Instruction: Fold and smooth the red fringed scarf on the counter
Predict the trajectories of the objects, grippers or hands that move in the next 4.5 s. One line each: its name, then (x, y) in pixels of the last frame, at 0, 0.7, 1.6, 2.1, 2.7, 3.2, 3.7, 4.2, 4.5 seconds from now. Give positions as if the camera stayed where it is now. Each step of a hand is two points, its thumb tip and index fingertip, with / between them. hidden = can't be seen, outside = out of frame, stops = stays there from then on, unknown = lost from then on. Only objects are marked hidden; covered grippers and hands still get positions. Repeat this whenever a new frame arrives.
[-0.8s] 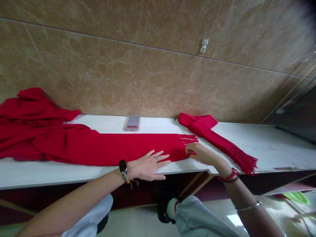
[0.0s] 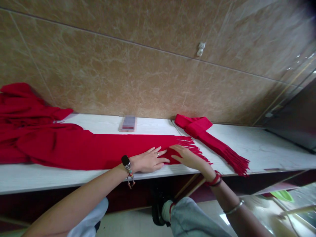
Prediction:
left hand: (164, 166)/(170, 162) (163, 166)/(171, 163) (150, 149)/(149, 140) (150, 149)/(148, 140) (149, 148)/(148, 139) (149, 148)/(148, 140) (159, 164)/(164, 159) (160, 161)/(166, 158) (166, 160)/(168, 160)
right hand: (174, 154)/(169, 148) (168, 148)/(163, 141) (169, 143)/(166, 140) (157, 153)/(154, 144) (162, 147)/(162, 138) (175, 151)/(172, 143) (188, 162)/(179, 160) (186, 157)/(181, 159) (186, 155)/(183, 159)

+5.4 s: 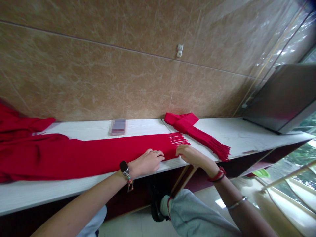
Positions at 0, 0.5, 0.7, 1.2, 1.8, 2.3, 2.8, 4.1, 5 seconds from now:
left hand: (160, 162)/(165, 161) (167, 163)/(169, 160) (167, 163)/(170, 159) (167, 164)/(170, 158) (166, 163)/(170, 159) (166, 163)/(170, 158) (165, 163)/(170, 158) (137, 152)/(135, 143) unknown
right hand: (182, 154)/(176, 158) (179, 151)/(171, 152) (176, 152)/(167, 154) (174, 152)/(163, 153) (170, 147)/(160, 147) (167, 142)/(157, 139) (167, 141)/(159, 141) (156, 137)/(154, 131) (142, 149)/(139, 141)

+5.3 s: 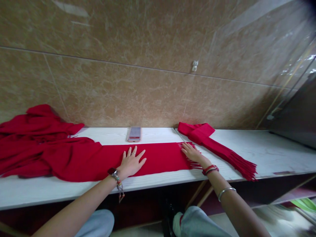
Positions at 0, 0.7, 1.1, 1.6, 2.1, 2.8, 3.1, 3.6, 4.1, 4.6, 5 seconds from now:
wide red fringed scarf: (108, 161) (108, 161) (107, 162) (103, 161) (101, 162) (100, 159) (101, 158) (101, 159) (103, 159) (103, 161) (103, 162)
right hand: (183, 151)/(180, 148) (179, 154)/(175, 150) (163, 149)/(162, 143) (150, 158)/(147, 151) (136, 173)/(128, 163) (138, 169)/(137, 169) (139, 168)/(141, 170) (142, 169)/(143, 172) (145, 168)/(146, 174) (149, 173)/(143, 176) (151, 168)/(144, 171)

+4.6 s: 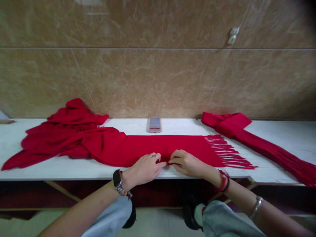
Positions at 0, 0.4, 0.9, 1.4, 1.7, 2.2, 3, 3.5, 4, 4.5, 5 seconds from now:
right hand: (174, 163)/(168, 165) (175, 158)/(168, 161) (173, 154)/(166, 156) (171, 152)/(162, 154) (171, 148)/(160, 146) (161, 145)/(156, 142) (171, 147)/(165, 142) (161, 145)/(156, 139) (185, 139)/(182, 132) (201, 138)/(198, 133) (178, 153)/(172, 146)

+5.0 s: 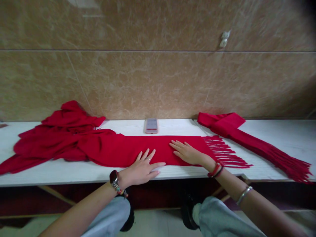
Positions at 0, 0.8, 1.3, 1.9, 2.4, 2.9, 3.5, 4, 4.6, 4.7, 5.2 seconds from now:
left hand: (159, 173)/(163, 164) (159, 173)/(163, 163) (159, 173)/(163, 163) (159, 172)/(162, 163) (159, 173)/(164, 163) (159, 174)/(163, 164) (141, 149)/(139, 141) (148, 146)/(148, 139) (122, 142)/(117, 138) (133, 146)/(129, 140) unknown
right hand: (175, 153)/(168, 146) (182, 149)/(179, 142) (179, 153)/(173, 145) (163, 155)/(158, 146) (202, 142)/(198, 137) (159, 147)/(156, 141) stops

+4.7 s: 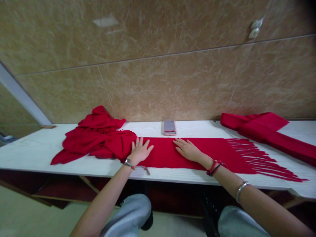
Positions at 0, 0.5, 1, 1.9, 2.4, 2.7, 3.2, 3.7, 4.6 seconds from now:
wide red fringed scarf: (143, 151) (144, 149) (146, 148) (149, 149) (147, 148) (148, 148) (150, 146) (150, 148) (152, 149)
right hand: (177, 148)/(173, 141) (177, 148)/(173, 142) (195, 174)/(184, 162) (193, 162)/(192, 163) (194, 160)/(193, 161) (197, 161)/(196, 164) (208, 160)/(205, 162) (215, 158)/(213, 162) (236, 160)/(234, 165)

